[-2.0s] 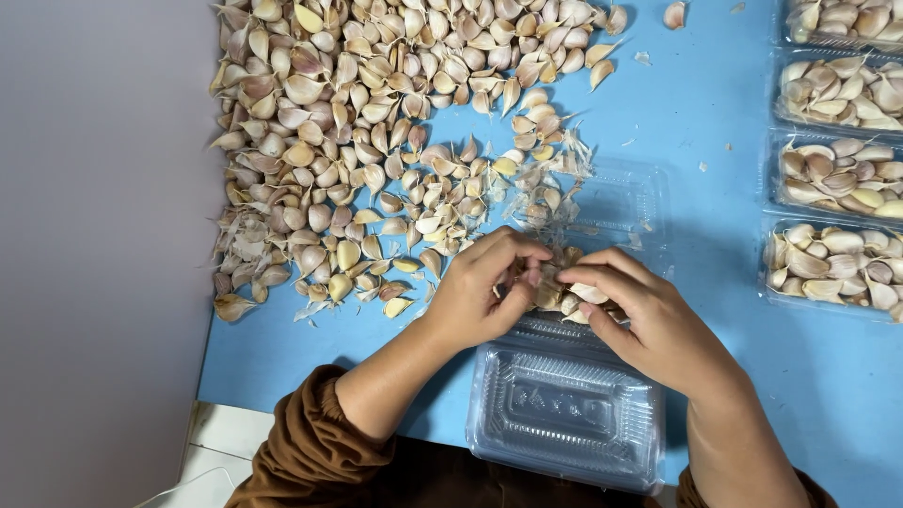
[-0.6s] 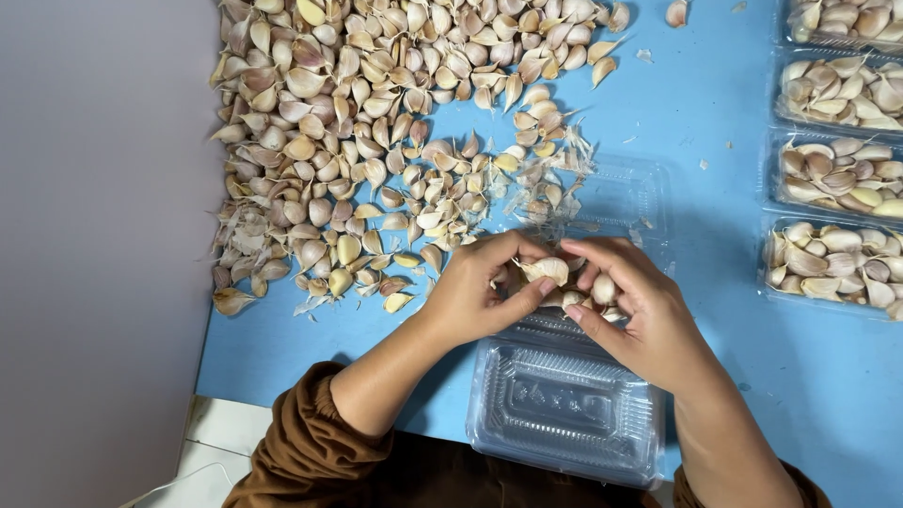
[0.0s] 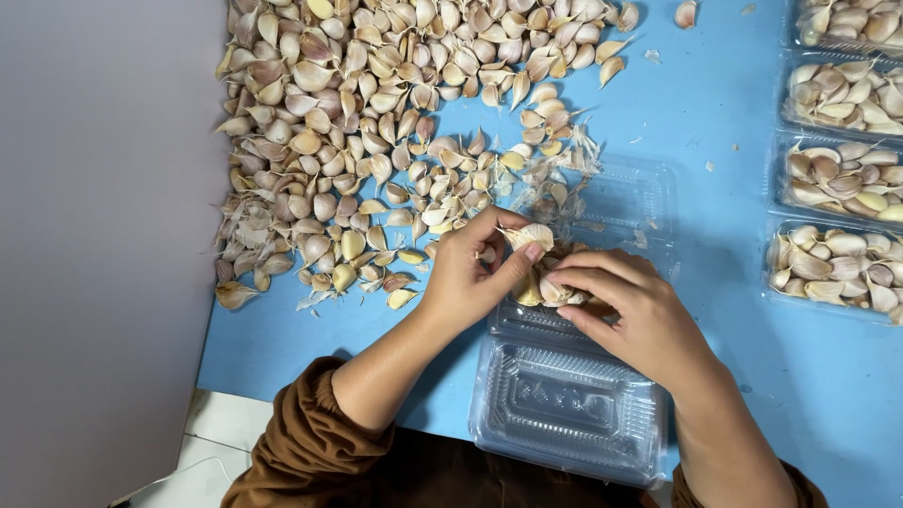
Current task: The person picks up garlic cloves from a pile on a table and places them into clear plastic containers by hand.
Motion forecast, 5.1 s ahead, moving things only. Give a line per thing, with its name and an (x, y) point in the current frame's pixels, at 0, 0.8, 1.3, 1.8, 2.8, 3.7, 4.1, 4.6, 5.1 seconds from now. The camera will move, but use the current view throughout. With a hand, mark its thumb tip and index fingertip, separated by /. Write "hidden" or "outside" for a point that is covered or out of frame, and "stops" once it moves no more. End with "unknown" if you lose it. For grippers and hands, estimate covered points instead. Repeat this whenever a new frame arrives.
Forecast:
plump pale garlic clove: (531, 237) (581, 284) (579, 292) (581, 285) (580, 271) (579, 274) (582, 274) (589, 278) (580, 267)
handful of garlic cloves: (490, 251) (541, 285) (541, 286) (541, 287) (543, 286) (543, 289) (543, 289) (534, 287) (531, 272)
left hand: (533, 248)/(528, 232) (573, 302)/(580, 268) (577, 302)/(587, 278) (583, 301)/(590, 266) (570, 286)/(585, 239) (573, 288)/(582, 243) (569, 296)/(578, 249) (562, 294)/(582, 251) (568, 285)/(569, 241)
right hand: (561, 305)/(550, 280) (584, 294)/(591, 269) (583, 301)/(590, 281) (583, 292)/(590, 282) (577, 290)/(588, 267) (582, 295)/(591, 266) (587, 298)/(595, 270) (599, 297)/(602, 270) (585, 287)/(592, 259)

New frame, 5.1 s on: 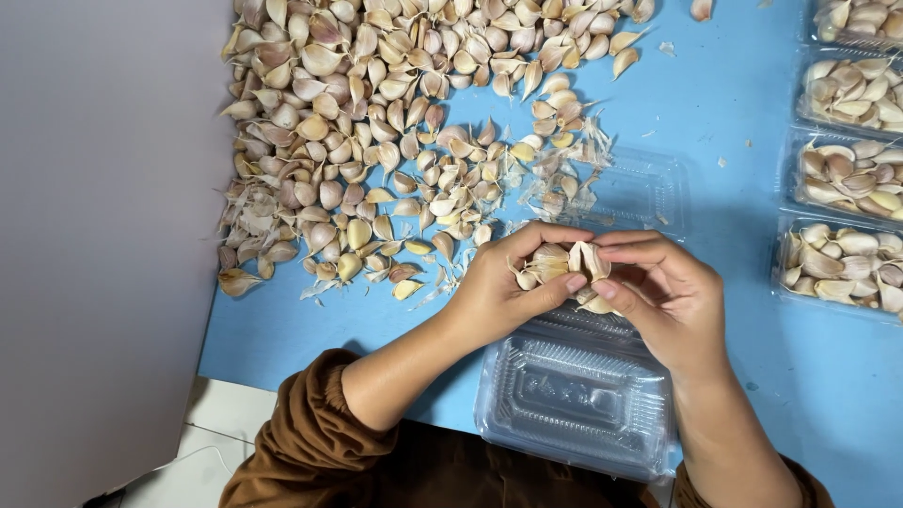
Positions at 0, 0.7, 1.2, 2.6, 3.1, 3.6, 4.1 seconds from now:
plump pale garlic clove: (594, 261) (605, 268) (566, 294) stops
handful of garlic cloves: (545, 265) (544, 266) (506, 230) (526, 247) (537, 251) (569, 284) (566, 290)
left hand: (582, 279)/(584, 235) (577, 277)/(582, 248) (537, 234)/(534, 211) (547, 250)/(556, 235) (532, 266)/(567, 227) (594, 303)/(586, 264) (588, 287)/(593, 268)
right hand: (598, 282)/(605, 254) (609, 281)/(608, 247) (577, 308)/(571, 297) (579, 278)/(575, 286) (603, 275)/(580, 282) (586, 288)/(587, 263) (584, 287)/(590, 271)

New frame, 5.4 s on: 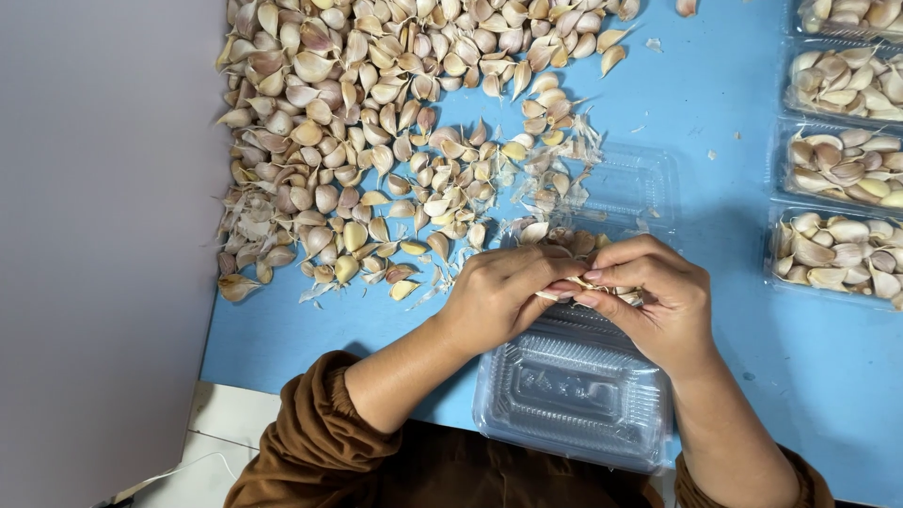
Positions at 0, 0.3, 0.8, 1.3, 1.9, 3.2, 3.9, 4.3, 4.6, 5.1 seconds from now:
handful of garlic cloves: (555, 291) (540, 276) (538, 260) (544, 264) (541, 259) (510, 254) (561, 275) (583, 246) hidden hidden
cream garlic clove with long tip: (583, 284) (582, 277) (614, 261) (614, 277) stops
left hand: (576, 286)/(591, 271) (565, 269)/(577, 259) (547, 265)/(564, 244) (568, 284)/(567, 255) (554, 265)/(564, 243) (508, 266)/(538, 227) (566, 293)/(571, 226) (545, 249)/(569, 226) (554, 262)/(575, 251) (555, 264)/(567, 258)
right hand: (580, 289)/(585, 276) (585, 290)/(591, 274) (623, 275)/(635, 258) (619, 288)/(615, 263) (638, 261)/(620, 256) (603, 272)/(578, 272) (586, 280)/(578, 280) (610, 248)/(613, 252) (612, 252)/(598, 261) (641, 242)/(618, 246)

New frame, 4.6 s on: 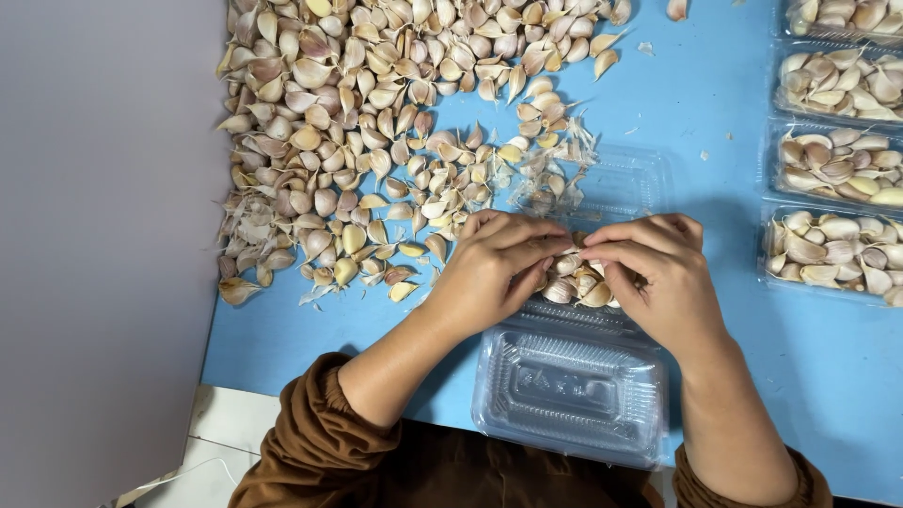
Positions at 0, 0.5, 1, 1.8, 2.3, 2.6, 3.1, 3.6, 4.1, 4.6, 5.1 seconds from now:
small bunch of garlic cloves: hidden hidden hidden hidden hidden hidden (365, 126) (368, 132) (386, 128) (411, 160) (537, 244)
left hand: (549, 259)/(570, 247) (550, 261)/(562, 255) (548, 265)/(571, 249) (568, 298)/(584, 281) (420, 187)/(424, 159) (336, 179)/(335, 152) (275, 168)/(278, 150) (282, 173)/(284, 156) (286, 172)/(289, 158) (349, 185)/(339, 161) (503, 268)/(505, 242)
right hand: (606, 249)/(592, 257) (635, 238)/(612, 242) (627, 254)/(595, 264) (589, 260)/(572, 213) (580, 257)/(566, 214) (454, 216)/(422, 161) (359, 175)/(348, 99) (377, 162)/(357, 127) (380, 140)/(369, 130) (404, 144)/(389, 137) (533, 250)/(525, 226)

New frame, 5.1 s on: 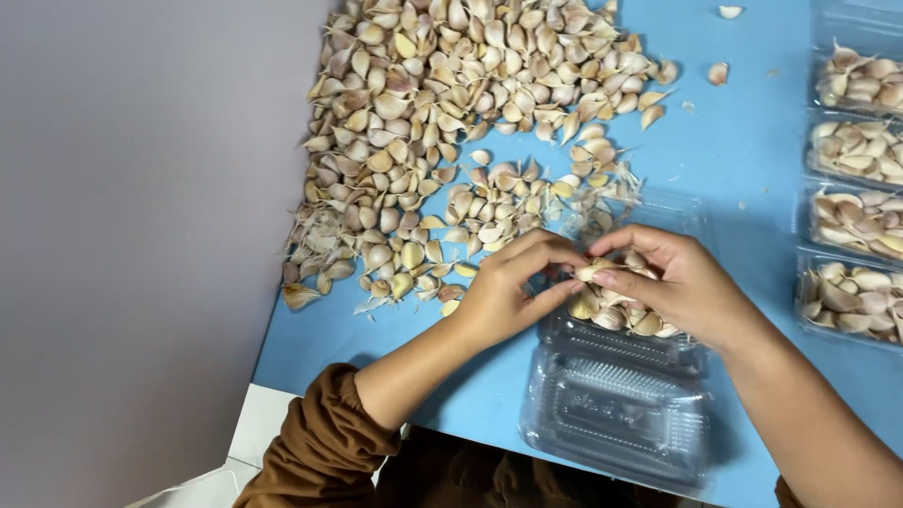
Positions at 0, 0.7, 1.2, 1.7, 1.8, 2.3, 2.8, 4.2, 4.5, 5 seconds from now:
small bunch of garlic cloves: (600, 271) (701, 282) (697, 285) (747, 274) (745, 269) (715, 270) (658, 300) (704, 273) (672, 291) (639, 306)
left hand: (581, 287)/(584, 264) (622, 288)/(634, 280) (620, 289)/(636, 279) (621, 287)/(636, 276) (612, 279)/(631, 268) (586, 261)/(616, 249) (642, 307)/(652, 280) (587, 268)/(608, 258) (598, 265)/(621, 246) (636, 305)/(646, 290)
right hand: (598, 276)/(588, 254) (673, 279)/(668, 273) (669, 278)/(663, 275) (711, 267)/(731, 263) (719, 269)/(727, 258) (706, 292)/(701, 259) (644, 322)/(639, 260) (690, 277)/(680, 254) (677, 287)/(653, 268) (627, 318)/(640, 294)

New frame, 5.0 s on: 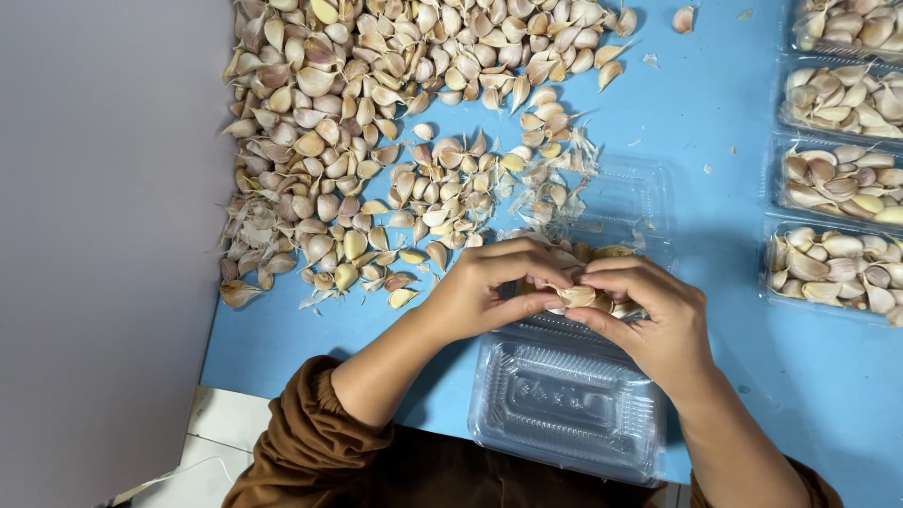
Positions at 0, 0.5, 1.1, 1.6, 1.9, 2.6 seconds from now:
left hand: (568, 297)/(576, 281) (521, 256)/(516, 261) (526, 290)/(525, 281) (536, 261)/(547, 237) (533, 250)/(541, 227) (512, 252)/(520, 221)
right hand: (570, 306)/(583, 280) (593, 279)/(585, 263) (623, 259)/(617, 248) (654, 254)/(672, 213) (648, 254)/(669, 213) (658, 282)/(656, 254)

